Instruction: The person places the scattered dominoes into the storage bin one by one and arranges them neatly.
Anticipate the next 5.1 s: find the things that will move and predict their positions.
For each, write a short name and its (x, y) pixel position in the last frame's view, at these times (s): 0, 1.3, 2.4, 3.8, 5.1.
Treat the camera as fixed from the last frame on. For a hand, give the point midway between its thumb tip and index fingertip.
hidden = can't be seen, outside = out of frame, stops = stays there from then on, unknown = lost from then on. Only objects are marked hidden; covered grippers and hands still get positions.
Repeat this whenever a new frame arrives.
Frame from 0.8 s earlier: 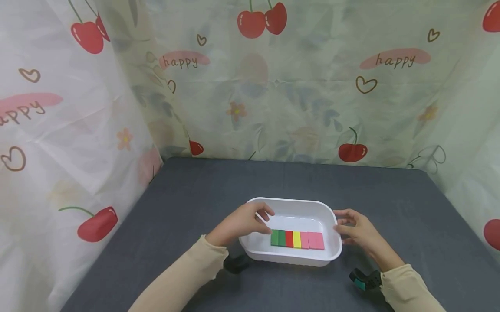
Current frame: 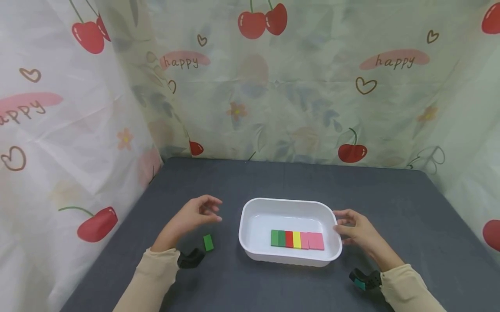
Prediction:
green domino: (208, 243) (209, 242) (215, 226) (266, 226) (268, 235)
left hand: (223, 209) (211, 241) (218, 225) (266, 225) (263, 233)

